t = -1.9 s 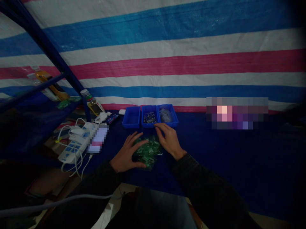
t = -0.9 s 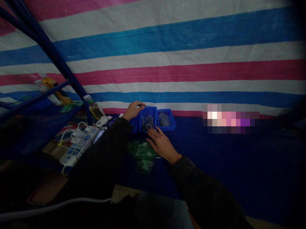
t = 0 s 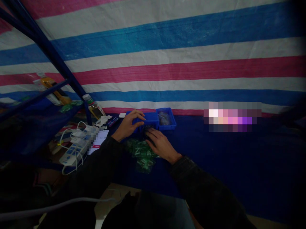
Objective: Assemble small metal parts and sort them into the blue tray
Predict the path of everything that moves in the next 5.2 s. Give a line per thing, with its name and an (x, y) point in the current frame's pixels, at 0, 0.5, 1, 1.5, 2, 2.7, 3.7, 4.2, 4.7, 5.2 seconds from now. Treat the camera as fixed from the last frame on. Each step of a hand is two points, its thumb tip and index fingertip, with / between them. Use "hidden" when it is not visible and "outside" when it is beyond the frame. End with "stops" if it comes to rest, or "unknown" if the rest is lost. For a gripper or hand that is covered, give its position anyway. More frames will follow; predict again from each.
pile of metal screws: (148, 130) (149, 132) (150, 134) (152, 137) stops
bunch of clear plastic bags: (164, 118) (164, 118) (164, 118) (164, 118) (164, 118) (164, 119) hidden hidden (168, 149) (168, 149)
left hand: (145, 123)/(145, 121) (143, 126)/(144, 125) (142, 105)/(143, 105) (144, 110)/(146, 109) (138, 118)/(140, 115) (158, 110)/(158, 105) (166, 119)/(170, 112) (168, 116)/(171, 110) (161, 108)/(162, 107) (155, 126)/(157, 122)
right hand: (147, 141)/(144, 133) (143, 146)/(142, 136) (143, 146)/(143, 135) (163, 128)/(161, 122) (164, 129)/(159, 124) (166, 132)/(161, 131) (158, 131)/(160, 132) (160, 132)/(161, 133) (172, 128)/(167, 123) (170, 130)/(164, 126)

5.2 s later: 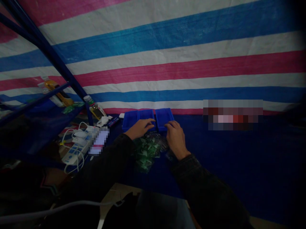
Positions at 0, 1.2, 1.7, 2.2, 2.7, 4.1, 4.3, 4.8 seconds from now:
small bagged green part: hidden hidden hidden hidden (139, 154) (148, 131) stops
left hand: (154, 126)/(156, 121) (145, 129)/(145, 122) (146, 128)/(146, 127) (144, 129)/(145, 122) (147, 159)/(147, 156) (148, 131)/(146, 126) (146, 130)/(146, 125) (145, 129)/(146, 130)
right hand: (169, 129)/(163, 126) (164, 129)/(162, 125) (167, 128)/(165, 127) (166, 128)/(165, 123) (155, 133)/(153, 133) (153, 133)/(152, 134) (153, 132)/(153, 131) (155, 131)/(153, 130)

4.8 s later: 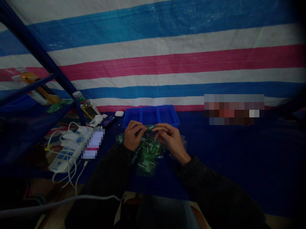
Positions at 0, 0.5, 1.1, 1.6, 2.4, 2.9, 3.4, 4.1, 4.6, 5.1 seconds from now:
small bagged green part: (150, 128) (152, 129) (150, 126) (151, 126) (133, 117) stops
small bagged green part: hidden hidden hidden hidden (128, 159) (130, 162) (126, 147) (156, 125) stops
left hand: (146, 127)/(147, 128) (145, 128)/(150, 127) (145, 128)/(146, 129) (143, 126)/(146, 124) (125, 117)/(123, 114) (127, 170)/(129, 160) (117, 151)/(119, 148) (148, 126)/(150, 122) (147, 126)/(146, 126) (146, 126)/(152, 123)
right hand: (157, 129)/(155, 128) (158, 127)/(160, 124) (156, 125)/(156, 122) (158, 125)/(155, 124) (160, 125)/(158, 127) (158, 127)/(157, 130) (157, 129)/(155, 131) (160, 125)/(162, 121) (159, 127)/(157, 126) (160, 125)/(161, 125)

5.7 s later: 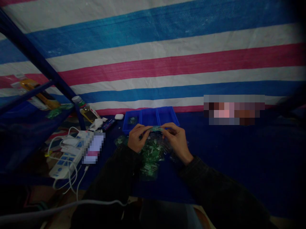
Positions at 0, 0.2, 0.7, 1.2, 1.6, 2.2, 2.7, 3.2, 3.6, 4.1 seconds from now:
small bagged green part: (156, 129) (155, 130) (156, 128) (154, 129) (155, 129) (152, 130) (133, 122) stops
left hand: (150, 131)/(153, 129) (151, 131)/(150, 133) (149, 130)/(152, 127) (149, 130)/(148, 129) (149, 130)/(152, 128) (148, 130)/(147, 125) (122, 118)/(120, 114) (143, 177)/(144, 167) (146, 179)/(146, 173) (138, 171)/(141, 170)
right hand: (161, 129)/(161, 128) (161, 129)/(161, 129) (163, 127)/(163, 126) (160, 129)/(160, 130) (161, 128)/(159, 128) (159, 130)/(162, 137) stops

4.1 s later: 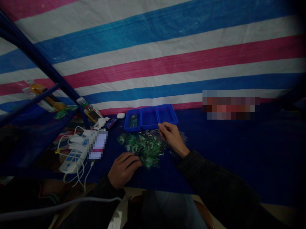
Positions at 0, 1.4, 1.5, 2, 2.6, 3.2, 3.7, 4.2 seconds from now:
small bagged green part: hidden hidden hidden (150, 160) (150, 149) (152, 125) (155, 124) (154, 128)
left hand: (139, 164)/(142, 163) (139, 121)/(140, 117) (137, 119)/(137, 115) (148, 122)/(149, 119) (115, 117)/(114, 115) (141, 124)/(142, 118) (150, 123)/(151, 122) (154, 130)/(153, 128)
right hand: (158, 124)/(160, 133) (153, 140)/(152, 141) (151, 154)/(150, 155) (147, 167)/(146, 168) (155, 145)/(157, 145) (156, 131)/(154, 123) (159, 124)/(162, 130) (159, 126)/(157, 126)

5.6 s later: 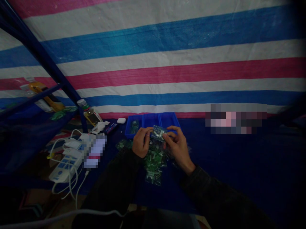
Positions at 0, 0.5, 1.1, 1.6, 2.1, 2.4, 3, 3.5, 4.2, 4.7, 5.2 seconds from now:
small bagged green part: (159, 134) (157, 134) (140, 121) (136, 125) stops
small bagged green part: hidden hidden (154, 178) (154, 178) (154, 178) (155, 178) (154, 171) (156, 138) stops
left hand: (150, 134)/(154, 130) (153, 135)/(152, 134) (136, 122)/(135, 120) (124, 126)/(125, 125) (144, 170)/(144, 163) (152, 189)/(155, 178) (151, 174)/(153, 174) (155, 133)/(155, 134) (153, 139)/(156, 138) (150, 136)/(155, 132) (153, 136)/(152, 133)
right hand: (164, 135)/(166, 131) (163, 135)/(162, 136) (167, 132)/(166, 135) (165, 133)/(164, 138) (162, 136)/(161, 140) (161, 136)/(161, 140) (162, 136)/(161, 140) (160, 137)/(160, 138) (163, 136)/(161, 137) (163, 135)/(165, 133) (162, 136)/(161, 137)

